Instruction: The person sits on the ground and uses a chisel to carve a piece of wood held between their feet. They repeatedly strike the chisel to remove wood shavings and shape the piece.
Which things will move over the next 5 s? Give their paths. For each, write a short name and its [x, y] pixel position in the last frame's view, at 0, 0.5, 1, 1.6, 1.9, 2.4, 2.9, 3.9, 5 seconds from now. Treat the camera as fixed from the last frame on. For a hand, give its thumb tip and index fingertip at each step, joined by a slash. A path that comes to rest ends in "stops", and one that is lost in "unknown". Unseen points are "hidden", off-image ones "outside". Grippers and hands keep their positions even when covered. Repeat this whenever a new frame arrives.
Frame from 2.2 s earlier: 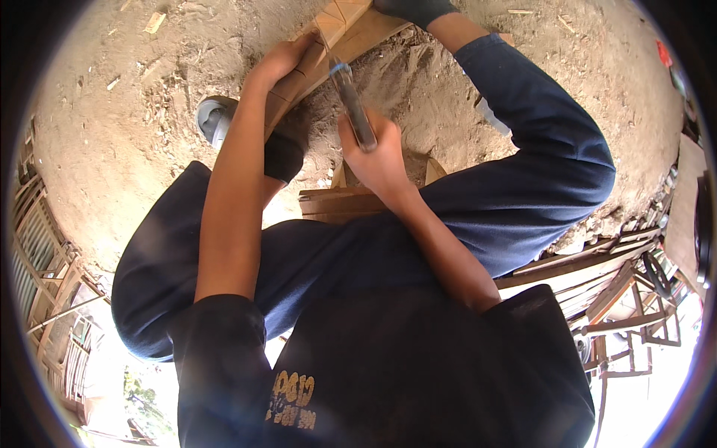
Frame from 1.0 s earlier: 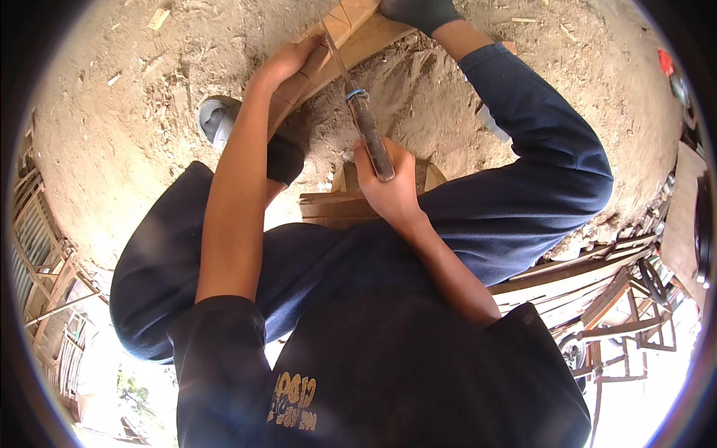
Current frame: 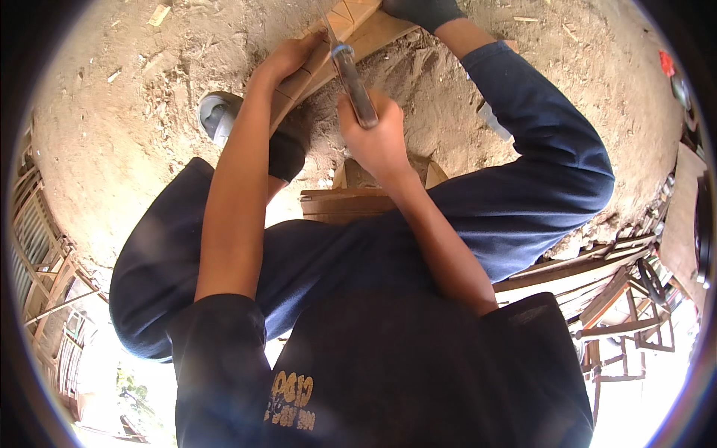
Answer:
hand saw with dark handle and blue band: [342, 52] [351, 71] [342, 51] [356, 77] [346, 61] [358, 80] [346, 52] [348, 67] [339, 45]
left hand: [322, 30]/[311, 52] [321, 33]/[310, 50] [321, 33]/[311, 51] [322, 26]/[308, 50] [321, 28]/[307, 50] [313, 21]/[301, 44] [308, 18]/[298, 42] [303, 25]/[296, 42] unknown
right hand: [343, 100]/[352, 117] [348, 112]/[356, 129] [346, 98]/[352, 115] [355, 120]/[360, 137] [346, 110]/[352, 128] [357, 124]/[362, 140] [350, 102]/[357, 119] [350, 112]/[356, 127] [346, 100]/[351, 115]

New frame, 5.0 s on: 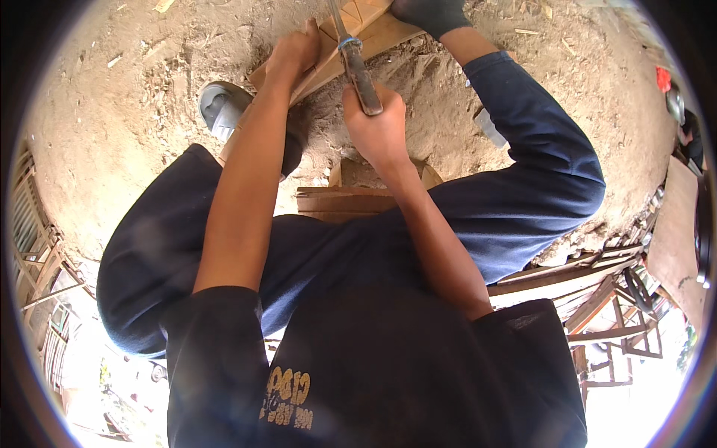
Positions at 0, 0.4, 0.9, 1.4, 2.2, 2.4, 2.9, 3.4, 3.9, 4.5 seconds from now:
hand saw with dark handle and blue band: [350, 44] [349, 54] [382, 73] [430, 118] [447, 111] [441, 114] [418, 116] [407, 117] [404, 131] [400, 162]
wooden beam with saw cuts: [324, 54] [324, 53] [326, 47] [300, 63] [297, 59] [296, 61] [285, 69] [280, 66] [306, 50] [312, 48]
right hand: [351, 99]/[355, 114] [346, 104]/[352, 121] [385, 123]/[386, 136] [434, 168]/[432, 162] [456, 164]/[452, 184] [450, 170]/[449, 187] [429, 175]/[427, 179] [420, 176]/[423, 185] [415, 185]/[417, 189] [402, 216]/[413, 235]

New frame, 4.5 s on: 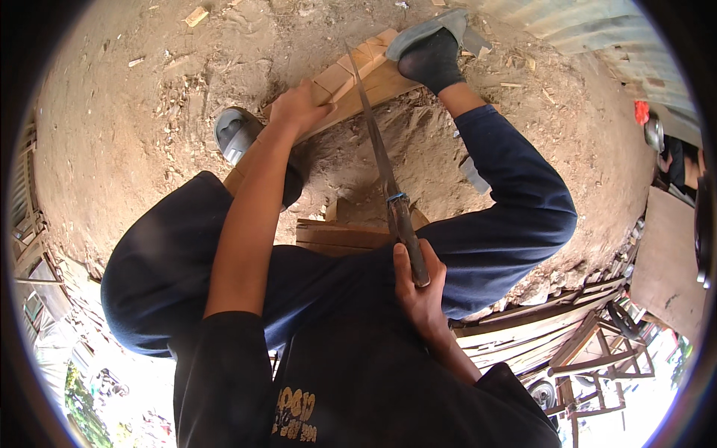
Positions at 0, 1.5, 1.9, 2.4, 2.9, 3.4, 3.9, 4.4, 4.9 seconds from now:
hand saw with dark handle and blue band: [395, 198] [393, 158] [385, 154] [389, 149] [396, 159] [381, 127] [374, 93] [381, 118] [383, 140]
right hand: [396, 245]/[405, 263] [394, 214]/[401, 230] [383, 205]/[391, 218] [389, 195]/[393, 208] [394, 194]/[396, 207] [376, 169]/[381, 186] [372, 133]/[374, 148] [377, 162]/[381, 177] [378, 169]/[382, 184]

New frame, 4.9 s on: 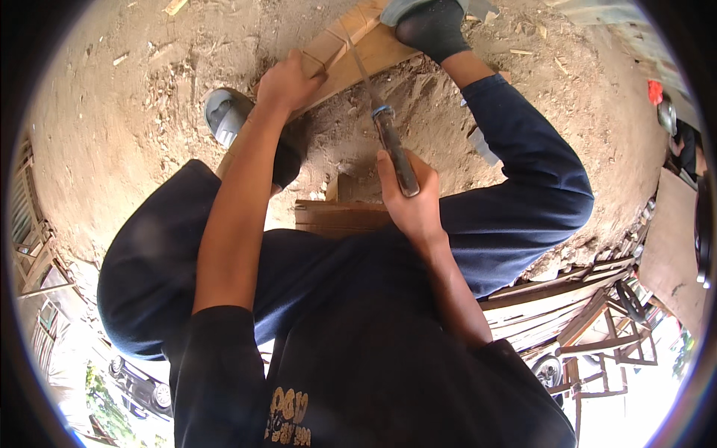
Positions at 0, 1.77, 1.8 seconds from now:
hand saw with dark handle and blue band: [381, 112] [374, 82] [375, 80]
left hand: [325, 76]/[295, 61] [333, 83]/[309, 63] [332, 82]/[308, 63]
right hand: [377, 145]/[383, 160] [366, 127]/[370, 136] [369, 124]/[371, 134]

